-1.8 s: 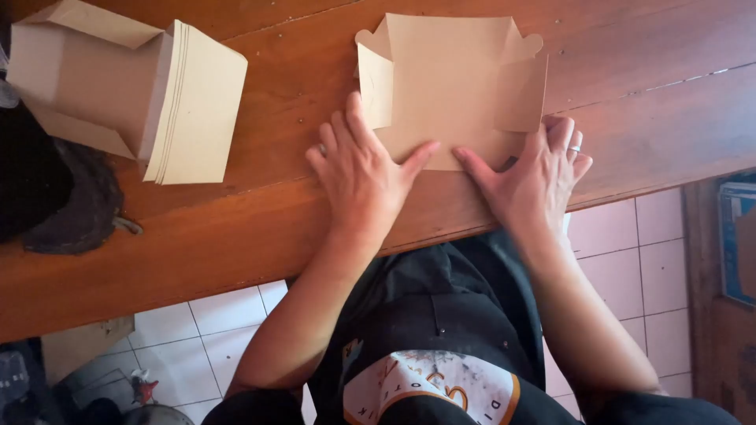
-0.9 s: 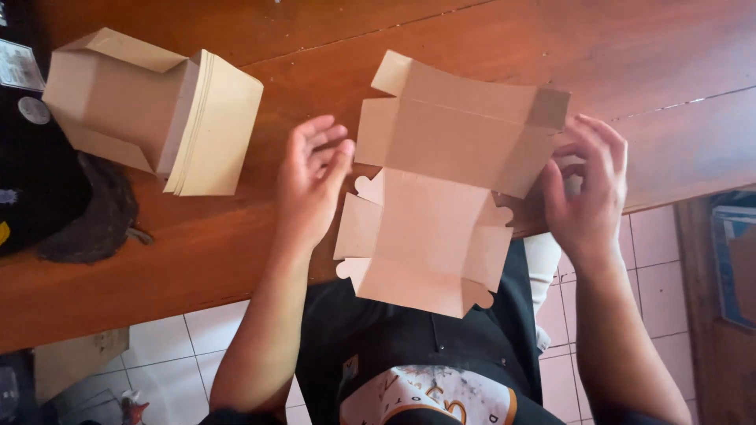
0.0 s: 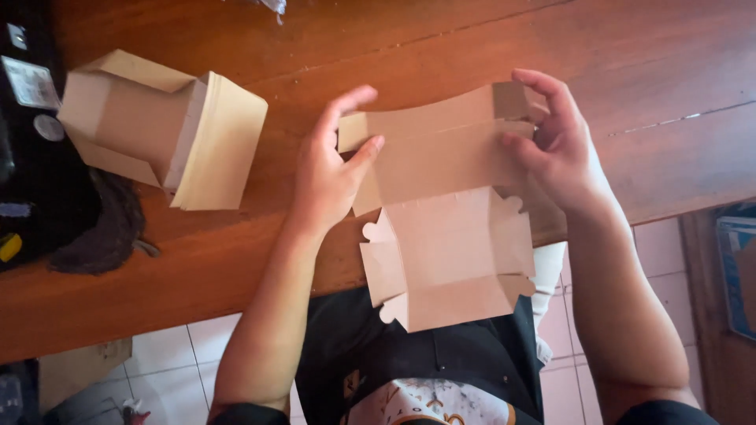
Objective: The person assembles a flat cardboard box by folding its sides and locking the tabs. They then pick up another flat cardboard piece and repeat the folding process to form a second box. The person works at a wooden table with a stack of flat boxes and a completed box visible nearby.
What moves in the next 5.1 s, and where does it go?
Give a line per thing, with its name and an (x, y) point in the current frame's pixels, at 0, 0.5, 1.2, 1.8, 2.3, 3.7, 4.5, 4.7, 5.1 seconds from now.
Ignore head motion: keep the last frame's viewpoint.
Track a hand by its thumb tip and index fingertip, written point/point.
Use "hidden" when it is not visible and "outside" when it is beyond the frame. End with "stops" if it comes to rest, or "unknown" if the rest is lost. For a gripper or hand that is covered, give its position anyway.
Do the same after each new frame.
brown cardboard box with tabs: (442, 198) (428, 235) (421, 263) (425, 242) (455, 128) (401, 170) (394, 175) (384, 170) (343, 140)
left hand: (378, 138)/(371, 95) (382, 157)/(387, 133) (424, 215)/(434, 180) (357, 199)/(345, 181) (483, 230)/(452, 181) (403, 208)/(407, 195) (397, 214)/(400, 197) (396, 207)/(395, 178) (391, 191)/(387, 158)
right hand: (503, 136)/(517, 75) (473, 152)/(471, 122) (436, 213)/(441, 176) (481, 194)/(516, 161) (547, 118)/(568, 89) (449, 221)/(422, 208) (425, 219)/(423, 209) (420, 203)/(413, 186) (422, 238)/(418, 200)

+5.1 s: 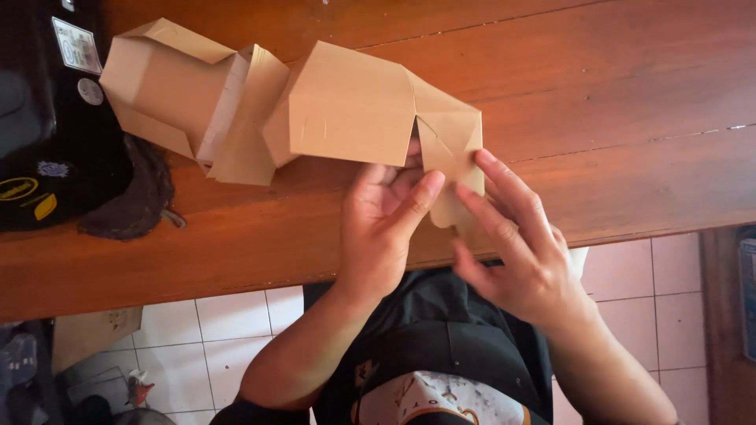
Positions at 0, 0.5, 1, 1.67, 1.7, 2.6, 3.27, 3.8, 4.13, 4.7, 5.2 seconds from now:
brown cardboard box with tabs: (390, 124) (445, 144) (444, 144) (436, 155) (437, 154) (434, 184) (506, 231) (479, 226) (468, 209) (468, 220) (467, 211)
left hand: (436, 178)/(432, 146) (476, 201)/(472, 222) (494, 198)/(499, 187) (496, 203)/(508, 175) (494, 202)/(508, 174) (488, 227)/(488, 213) (508, 210)/(506, 193) (501, 207)/(513, 183) (508, 228)/(516, 202) (504, 230)/(510, 204) (502, 230)/(509, 201)
right hand: (459, 230)/(462, 190) (520, 241)/(530, 224) (525, 184)/(552, 188) (516, 187)/(544, 172) (515, 187)/(545, 170) (571, 176)/(546, 165) (595, 196)/(528, 169) (507, 222)/(519, 215) (530, 208)/(547, 212) (513, 237)/(526, 210) (519, 205)/(533, 203)

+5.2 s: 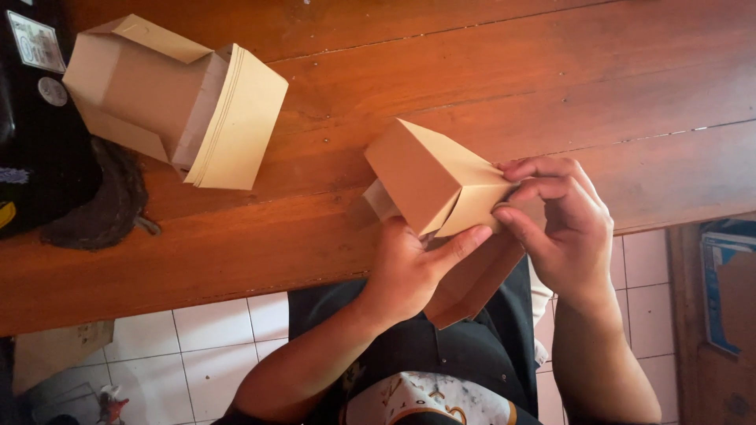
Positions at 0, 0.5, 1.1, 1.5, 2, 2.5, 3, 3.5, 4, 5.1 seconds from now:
brown cardboard box with tabs: (451, 213) (448, 202) (415, 154) (402, 132) (388, 151) (384, 149) (392, 149) (383, 165) (467, 131) (431, 172)
left hand: (485, 231)/(491, 202) (476, 229)/(478, 226) (465, 220)/(480, 211) (438, 192)/(451, 171) (459, 187)/(459, 189) (437, 194)/(447, 203) (457, 189)/(457, 205) (455, 210)/(472, 204) (401, 188)/(410, 202) (389, 161)/(373, 121)
right hand: (501, 206)/(514, 204) (507, 201)/(508, 192) (495, 177)/(527, 150) (537, 195)/(488, 190) (483, 193)/(483, 192) (488, 212)/(476, 207) (493, 226)/(484, 218) (474, 227)/(491, 217) (573, 139)/(628, 87) (484, 160)/(515, 164)

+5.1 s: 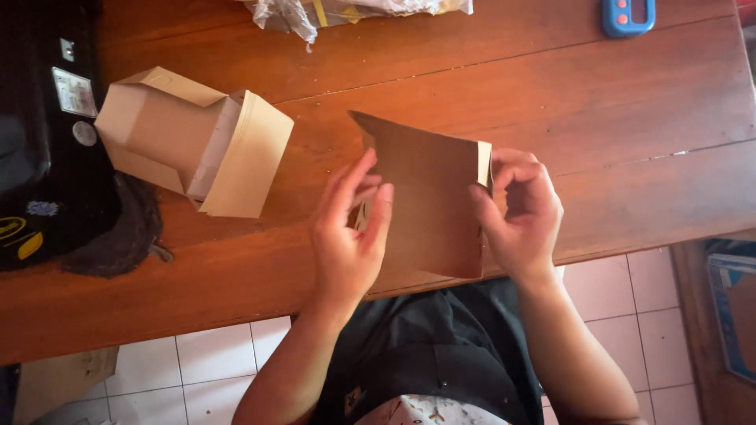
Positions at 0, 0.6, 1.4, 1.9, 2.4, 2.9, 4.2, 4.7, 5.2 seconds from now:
brown cardboard box with tabs: (425, 198) (388, 199) (395, 209) (387, 212) (382, 221) (412, 227) (454, 206) (446, 207) (453, 204)
left hand: (386, 189)/(371, 155) (439, 235)/(428, 213) (442, 232)/(429, 219) (451, 242)/(438, 227) (454, 241)/(438, 207) (473, 285)/(451, 240) (411, 236)/(410, 225) (413, 240)/(409, 230) (420, 237)/(411, 233)
right hand: (474, 186)/(502, 190) (456, 215)/(474, 206) (452, 221)/(458, 214) (474, 235)/(480, 233) (459, 224)/(458, 224) (501, 196)/(502, 219) (429, 233)/(443, 229) (436, 235)/(440, 231) (426, 223)/(437, 221)

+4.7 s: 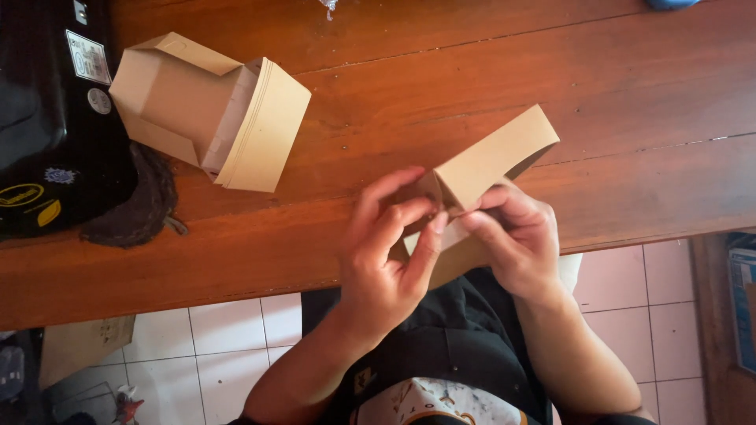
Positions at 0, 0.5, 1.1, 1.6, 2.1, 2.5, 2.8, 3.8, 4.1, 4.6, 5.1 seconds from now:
brown cardboard box with tabs: (475, 187) (482, 183) (489, 188) (476, 215) (439, 204) (431, 198) (424, 192) (426, 194) (427, 202) (455, 220) (444, 177)
left hand: (440, 219)/(436, 208) (445, 217)/(437, 212) (454, 223)/(398, 145) (399, 199)/(401, 140) (394, 145)/(365, 112) (368, 181)/(365, 138) (385, 180)/(379, 135) (390, 156)/(392, 117) (386, 158)/(368, 142) (376, 190)/(391, 185) (381, 213)/(358, 227)
right hand: (460, 216)/(464, 212) (450, 203)/(462, 202) (445, 217)/(449, 218) (437, 206)/(428, 215) (495, 153)/(493, 130) (478, 157)/(469, 123) (457, 163)/(444, 125) (438, 142)/(425, 108) (446, 149)/(467, 101) (503, 189)/(496, 193) (489, 205)/(515, 208)

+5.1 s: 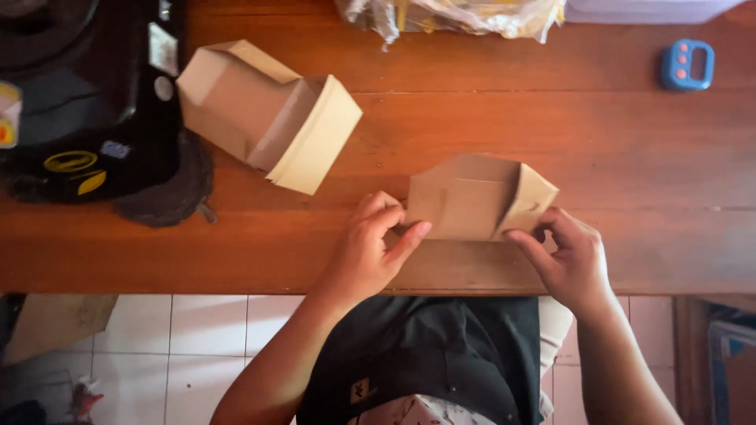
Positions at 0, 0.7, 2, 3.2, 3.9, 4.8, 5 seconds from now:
brown cardboard box with tabs: (478, 203) (320, 102) (322, 121) (376, 181) (389, 193) (365, 154) (365, 154)
stack of nested folded cardboard boxes: (272, 117) (272, 117) (346, 141) (380, 176) (390, 199) (366, 164) (366, 164)
left hand: (424, 226)/(398, 237) (262, 188)/(263, 167) (275, 181)/(264, 151) (329, 169)/(326, 174) (331, 143)/(341, 143) outside outside
right hand: (512, 236)/(535, 241) (373, 90)/(367, 57) (372, 110)/(388, 126) (426, 237)/(390, 148) (411, 133)/(411, 112) outside outside

